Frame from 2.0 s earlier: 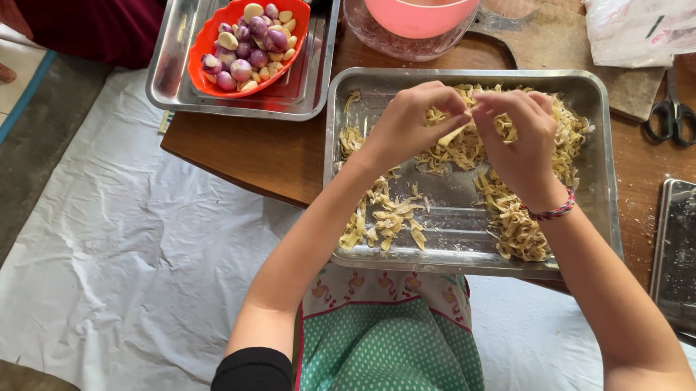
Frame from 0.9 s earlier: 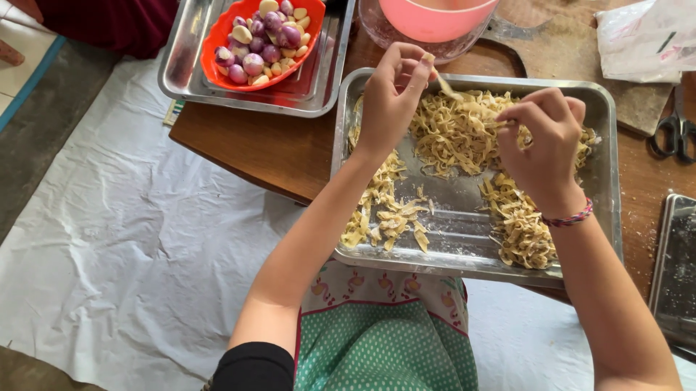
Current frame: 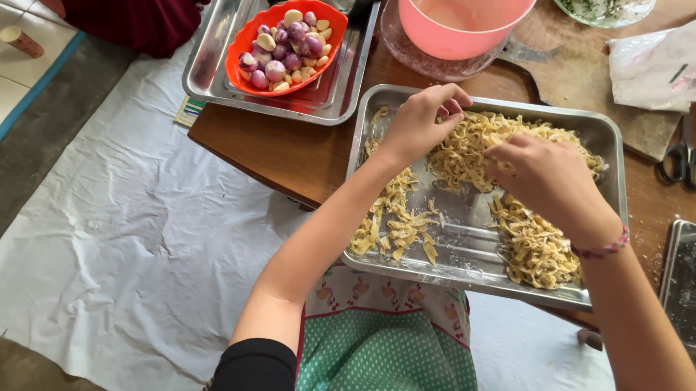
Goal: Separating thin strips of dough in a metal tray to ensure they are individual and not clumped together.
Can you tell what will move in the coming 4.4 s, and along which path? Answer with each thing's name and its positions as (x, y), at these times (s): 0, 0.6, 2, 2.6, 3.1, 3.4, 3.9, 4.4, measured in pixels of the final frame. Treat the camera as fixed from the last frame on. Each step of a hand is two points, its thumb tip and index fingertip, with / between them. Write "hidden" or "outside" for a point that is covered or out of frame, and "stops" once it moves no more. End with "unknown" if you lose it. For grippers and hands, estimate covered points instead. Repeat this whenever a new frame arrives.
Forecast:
left hand: (462, 119)/(467, 109) (465, 112)/(469, 98) (470, 102)/(471, 137) (481, 142)/(481, 132) (473, 119)/(475, 119) (471, 114)/(473, 111) (479, 135)/(482, 103) (467, 119)/(472, 92)
right hand: (487, 168)/(490, 160) (397, 241)/(398, 226) (449, 157)/(448, 148) (478, 125)/(482, 119) (471, 127)/(477, 112) (474, 130)/(478, 117) (473, 128)/(479, 114) (499, 117)/(500, 102)

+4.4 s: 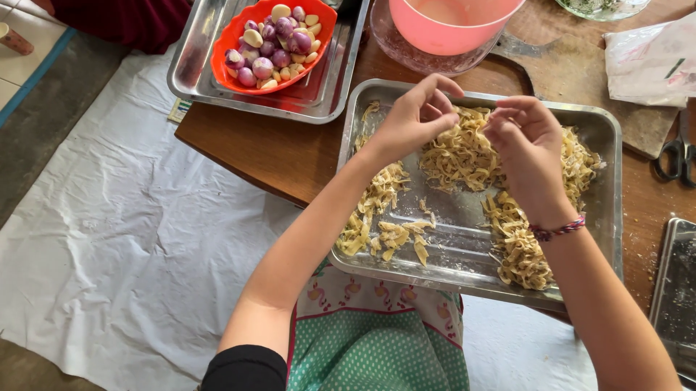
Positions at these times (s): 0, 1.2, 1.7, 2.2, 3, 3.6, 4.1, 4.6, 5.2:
pale yellow dough strip: (473, 117) (467, 125) (476, 115) (489, 127) (478, 117) hidden hidden hidden hidden
left hand: (461, 123)/(465, 96) (469, 135)/(468, 85) (453, 114)/(455, 85) (472, 142)/(474, 142) (464, 124)/(474, 121) (451, 103)/(455, 104) stops
right hand: (494, 121)/(495, 105) (467, 133)/(476, 113) (514, 126)/(510, 106) (511, 120)/(518, 100) (487, 117)/(485, 113) (428, 165)/(418, 158) (403, 192)/(389, 168) (390, 201)/(389, 181) (396, 202)/(402, 200)

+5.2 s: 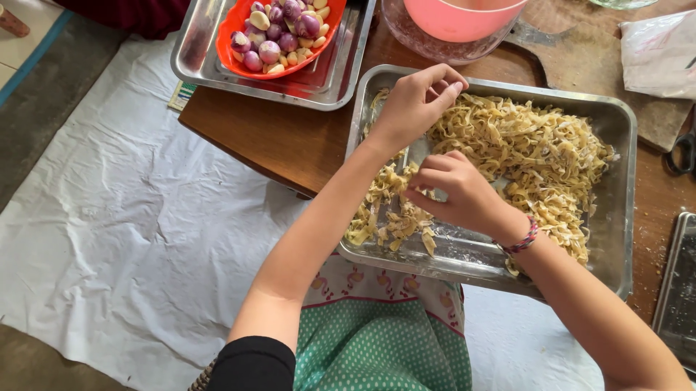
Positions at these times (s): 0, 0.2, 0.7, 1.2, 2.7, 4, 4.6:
pale yellow dough strip: hidden hidden (419, 174) (472, 137) (475, 106) (476, 113) (475, 115)
left hand: (462, 87)/(463, 95) (463, 90)/(464, 95) (462, 91)/(463, 98) (481, 104)/(478, 122) (484, 117)/(482, 112) (460, 109)/(471, 91) (478, 119)/(485, 107)
right hand: (405, 193)/(411, 191) (399, 188)/(382, 171) (429, 168)/(422, 163) (459, 141)/(469, 119) (482, 123)/(483, 118) (513, 119)/(506, 125) (475, 123)/(483, 110)

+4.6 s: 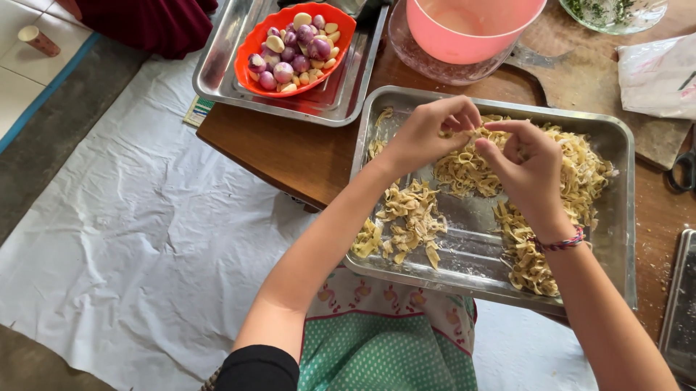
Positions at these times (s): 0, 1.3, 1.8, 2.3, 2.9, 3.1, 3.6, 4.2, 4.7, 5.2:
pale yellow dough strip: (476, 133) (484, 134) (479, 135) (485, 131) (495, 129) (502, 124) (479, 147) hidden hidden hidden
left hand: (479, 136)/(486, 125) (487, 131)/(493, 120) (475, 140)/(487, 136) (477, 134)/(485, 132) (485, 138)/(482, 135) (483, 141)/(481, 146) (469, 134)/(480, 123) (475, 139)/(476, 130) (483, 155)/(478, 154) (486, 138)/(480, 138)
right hand: (477, 140)/(484, 128) (487, 142)/(485, 134) (487, 137)/(495, 145) (487, 136)/(494, 137) (505, 126)/(505, 131) (526, 115)/(526, 121) (495, 155)/(507, 156) (498, 174)/(495, 175) (487, 160)/(486, 152) (510, 148)/(505, 111)

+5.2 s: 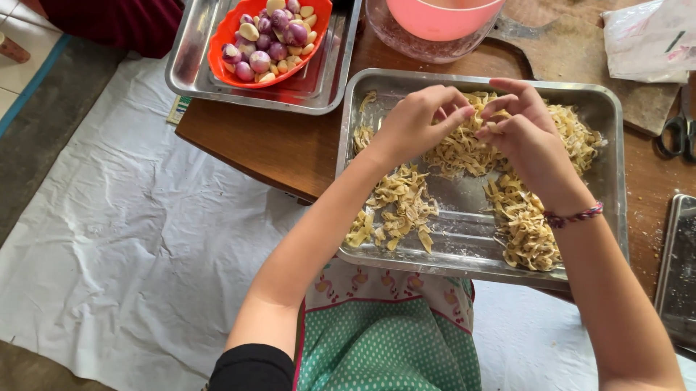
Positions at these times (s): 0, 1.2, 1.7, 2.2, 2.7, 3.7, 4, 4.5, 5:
pale yellow dough strip: (476, 119) (471, 111) (456, 108) (468, 116) (458, 100) (443, 83) (461, 107) (467, 113) (503, 106)
left hand: (472, 116)/(465, 117) (468, 108)/(460, 113) (469, 115)/(454, 114) (479, 127)/(460, 119) (471, 108)/(452, 105) (454, 90)/(437, 92) (473, 115)/(458, 114) (469, 125)/(475, 115) (465, 115)/(467, 113)
right hand: (497, 124)/(489, 86) (503, 126)/(485, 100) (488, 121)/(493, 102) (479, 130)/(514, 73) (475, 128)/(500, 86) (508, 113)/(506, 95) (465, 125)/(468, 112) (473, 117)/(466, 100) (520, 98)/(516, 100)

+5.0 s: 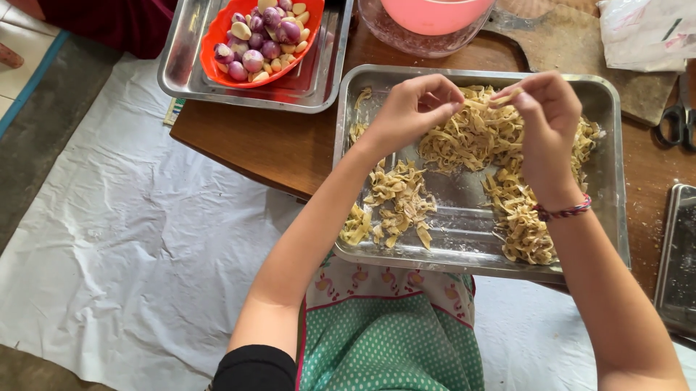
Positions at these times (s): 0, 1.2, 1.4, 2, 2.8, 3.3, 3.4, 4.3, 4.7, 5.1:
pale yellow dough strip: hidden hidden (460, 108) (467, 109) (476, 104) (476, 101) (476, 104) hidden hidden hidden
left hand: (460, 110)/(462, 107) (412, 118)/(423, 106) (462, 110)/(465, 93) (473, 107)/(471, 64) (469, 116)/(471, 105) (452, 95)/(450, 95) (448, 95)/(448, 94) (451, 107)/(454, 104) (432, 164)/(417, 150) (425, 173)/(424, 170)
right hand: (515, 91)/(512, 94) (508, 96)/(499, 93) (461, 116)/(465, 108) (462, 115)/(463, 104) (472, 109)/(492, 78) (507, 112)/(504, 93) (515, 112)/(508, 94) (483, 101)/(483, 92) (490, 96)/(479, 98) (476, 106)/(467, 108)

